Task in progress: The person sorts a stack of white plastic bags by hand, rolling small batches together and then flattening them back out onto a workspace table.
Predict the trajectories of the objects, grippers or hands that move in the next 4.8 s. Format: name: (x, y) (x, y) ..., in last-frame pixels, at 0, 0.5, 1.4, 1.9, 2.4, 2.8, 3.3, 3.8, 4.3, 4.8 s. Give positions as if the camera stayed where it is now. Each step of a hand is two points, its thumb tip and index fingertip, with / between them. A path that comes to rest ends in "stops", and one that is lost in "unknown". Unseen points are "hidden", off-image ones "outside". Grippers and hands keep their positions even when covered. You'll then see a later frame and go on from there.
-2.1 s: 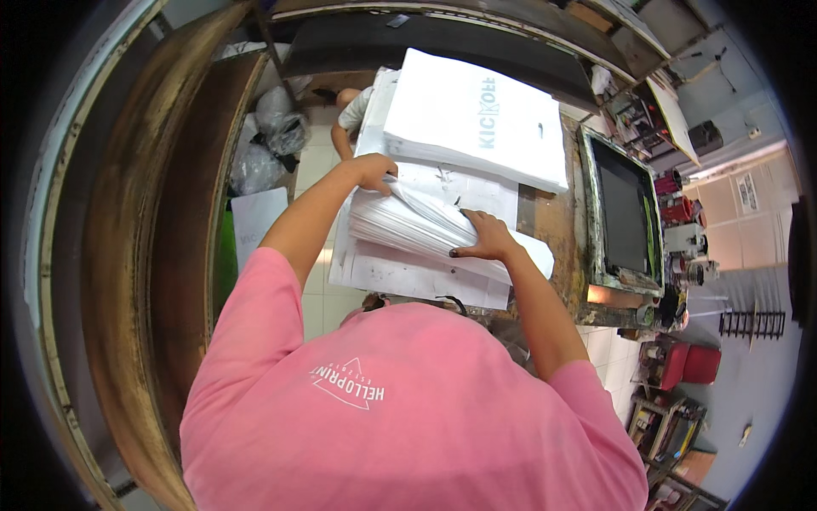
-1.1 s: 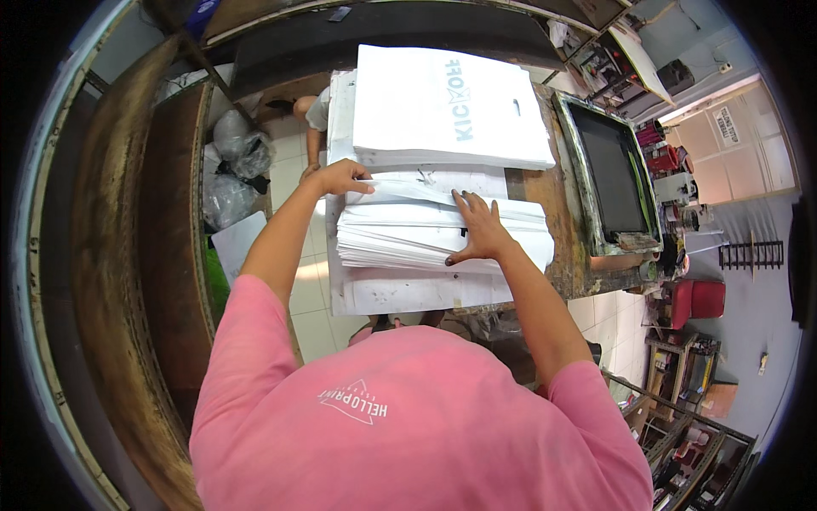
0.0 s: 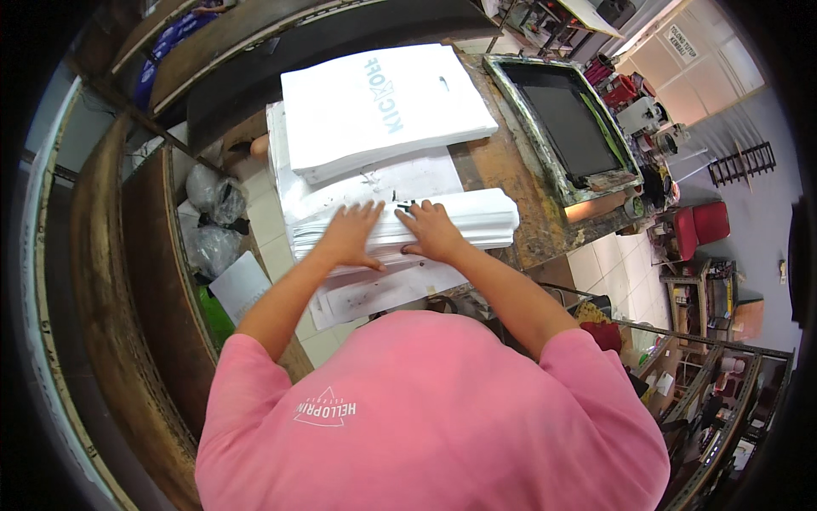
batch of white printed plastic bags: (402, 230) (405, 233) (405, 222) (417, 222) (429, 210) (445, 153) (412, 196) (439, 174) (454, 193) (486, 212)
left hand: (379, 267)/(380, 204) (380, 267)/(392, 216) (390, 265)/(394, 202) (389, 260)/(390, 202) (402, 258)/(394, 203) (447, 251)/(404, 177) (434, 285)/(422, 224) (459, 258)/(438, 218) (421, 276)/(418, 226) (448, 279)/(418, 232)
right hand: (406, 252)/(400, 212) (432, 240)/(410, 209) (429, 251)/(403, 202) (444, 221)/(420, 243) (452, 224)/(443, 215) (464, 200)/(435, 177) (433, 271)/(436, 226) (426, 260)/(423, 229) (477, 285)/(472, 203) (487, 298)/(505, 197)

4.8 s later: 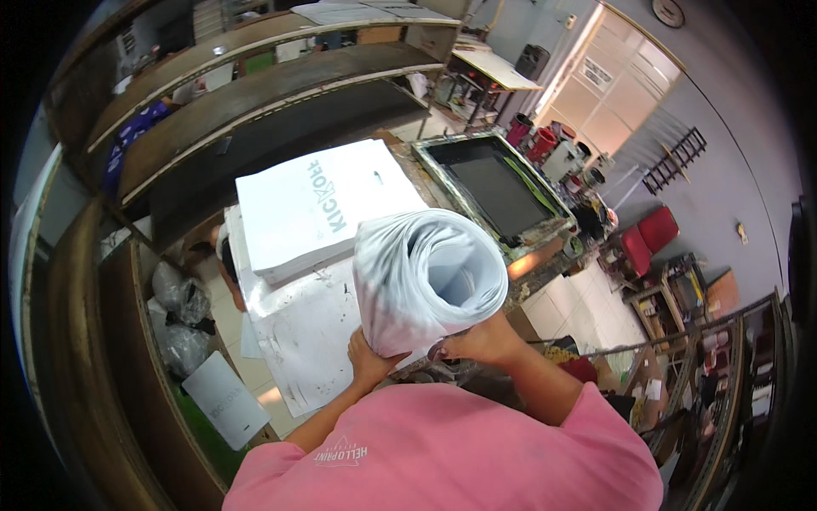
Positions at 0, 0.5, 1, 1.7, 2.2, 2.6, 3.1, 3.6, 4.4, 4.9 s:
batch of white printed plastic bags: (425, 289) (407, 301) (428, 279) (430, 281) (434, 277) (433, 276) (441, 273) (438, 276) (433, 284) (440, 288)
left hand: (406, 355)/(371, 318) (416, 355)/(372, 290) (419, 354)/(367, 284) (418, 356)/(357, 284) (389, 365)/(363, 308) (406, 356)/(362, 289) (417, 359)/(368, 281) (417, 359)/(370, 283) (415, 361)/(369, 284) (424, 363)/(375, 288)
right hand: (430, 358)/(432, 273) (387, 301)/(381, 168) (402, 258)/(390, 134) (407, 286)/(419, 105) (406, 261)/(403, 125) (403, 273)/(413, 141) (398, 313)/(368, 170) (418, 299)/(407, 138) (475, 245)/(481, 235) (467, 260)/(481, 219)

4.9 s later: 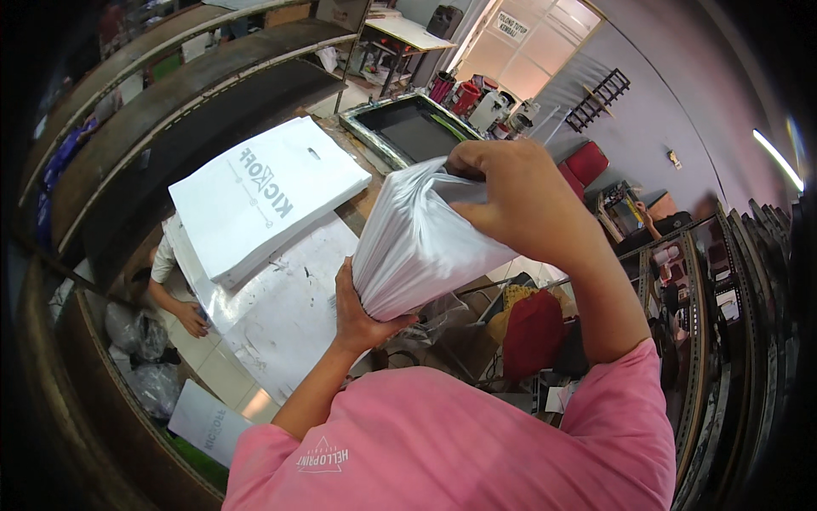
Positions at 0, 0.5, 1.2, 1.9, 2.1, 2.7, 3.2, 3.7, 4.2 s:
batch of white printed plastic bags: (421, 243) (419, 241) (423, 248) (419, 245) (419, 246) (426, 253) (441, 259) (412, 257) (417, 265)
left hand: (412, 323)/(348, 260) (409, 316)/(343, 254) (409, 322)/(344, 254) (399, 322)/(336, 256) (400, 329)/(336, 259) (402, 330)/(340, 257) (407, 331)/(355, 254) (385, 321)/(338, 254) (399, 328)/(344, 259)
right hand: (457, 206)/(460, 167) (460, 206)/(443, 177) (444, 237)/(419, 139) (478, 242)/(433, 109) (477, 235)/(439, 113) (467, 280)/(423, 146) (475, 282)/(447, 146) (447, 309)/(378, 156) (402, 269)/(347, 126)

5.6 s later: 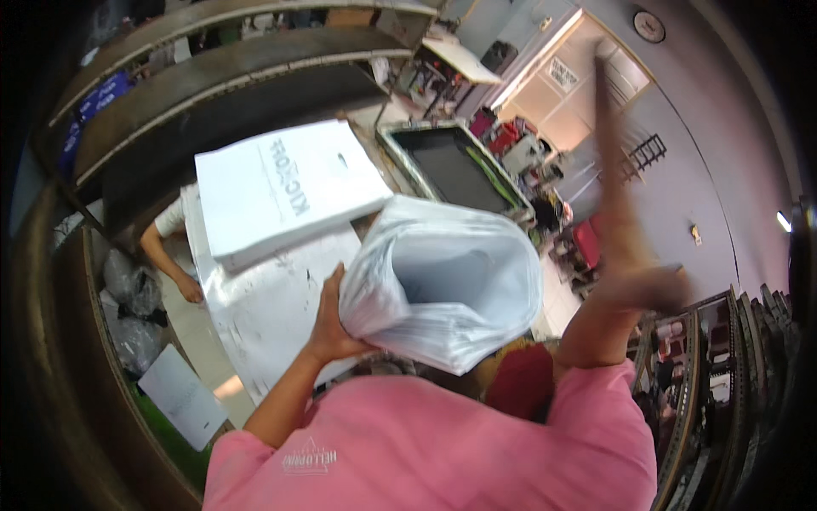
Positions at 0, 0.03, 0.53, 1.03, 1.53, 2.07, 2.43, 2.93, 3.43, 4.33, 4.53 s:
batch of white printed plastic bags: (431, 286) (427, 279) (413, 274) (426, 282) (428, 289) (430, 279) (446, 286) (377, 279) (342, 272) (342, 268) (348, 279)
left hand: (381, 354)/(343, 271) (379, 352)/(341, 270) (374, 341)/(344, 269) (371, 343)/(344, 268) (376, 341)/(350, 273) (381, 335)/(362, 286) (384, 331)/(387, 300) (364, 242)/(357, 229) (349, 242)/(338, 210) (336, 324)/(333, 301) (350, 349)/(354, 337)
right hand: (503, 272)/(496, 154) (472, 287)/(469, 159) (441, 311)/(438, 185) (450, 316)/(455, 186) (485, 335)/(490, 216) (400, 373)/(418, 333) (410, 334)/(421, 324) (383, 300)/(387, 293) (352, 296)/(353, 294) (412, 294)/(400, 306) (452, 292)/(441, 301)

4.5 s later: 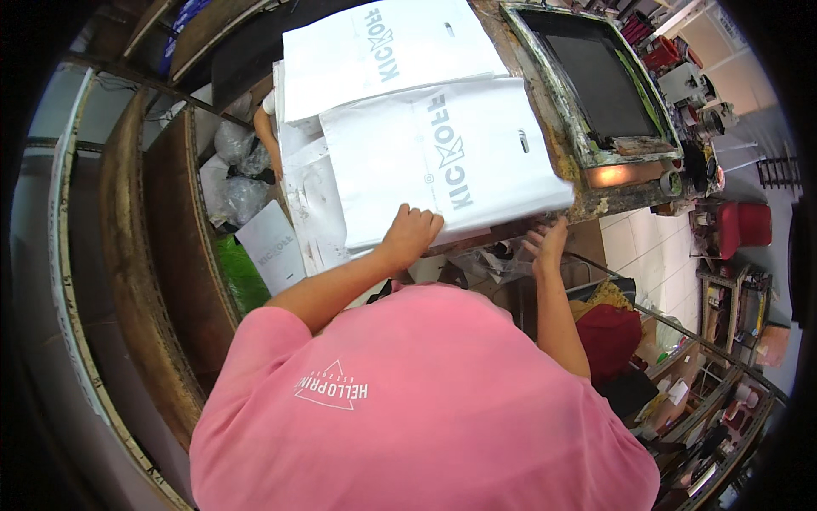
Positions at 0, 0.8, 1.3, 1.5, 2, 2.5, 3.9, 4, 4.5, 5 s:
batch of white printed plastic bags: (440, 160) (438, 163) (445, 163) (440, 165) (446, 159) (419, 172) (464, 165) (465, 163) (448, 171) (449, 170)
left hand: (422, 236)/(429, 224) (368, 197)/(348, 202) (355, 174)/(360, 186) (337, 176)/(357, 185) (365, 187)/(356, 189) (363, 191)/(359, 191) (384, 186)/(378, 187) stops
right hand: (561, 214)/(549, 219) (525, 162)/(553, 151) (534, 149)/(548, 154) (537, 148)/(538, 157) (545, 156)/(548, 149) (491, 163)/(493, 157) (549, 157)/(559, 154) (554, 156)/(558, 158) (514, 174)/(525, 158) (506, 194)/(531, 151)

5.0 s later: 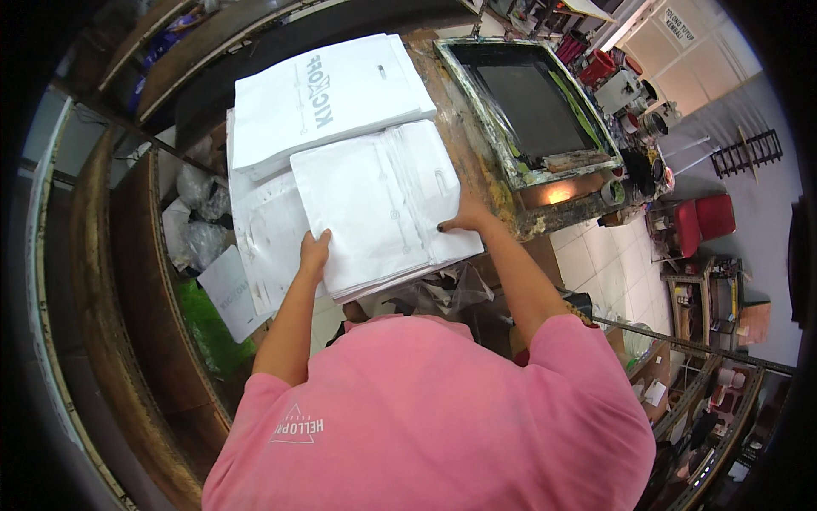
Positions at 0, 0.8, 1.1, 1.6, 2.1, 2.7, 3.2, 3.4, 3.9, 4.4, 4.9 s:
batch of white printed plastic bags: (383, 208) (405, 212) (402, 218) (377, 228) (379, 222) (467, 199) (463, 187) (464, 189) (462, 201) (460, 195) (447, 182)
left hand: (327, 230)/(323, 231) (383, 230)/(380, 225) (374, 229)/(384, 232) (345, 218)/(368, 222) (376, 212)/(377, 207) (452, 258)/(453, 184) (423, 228)/(446, 168) (428, 232)/(442, 177) (407, 229)/(453, 182) (430, 260)/(451, 184) (438, 250)/(444, 171)
right hand: (439, 226)/(462, 182) (440, 207)/(448, 197) (433, 215)/(449, 186) (381, 216)/(405, 210) (394, 207)/(404, 203) (520, 174)/(502, 157) (467, 165)/(511, 129) (478, 171)/(513, 135) (476, 183)/(507, 143) (469, 180)/(503, 140) (435, 165)/(485, 92)

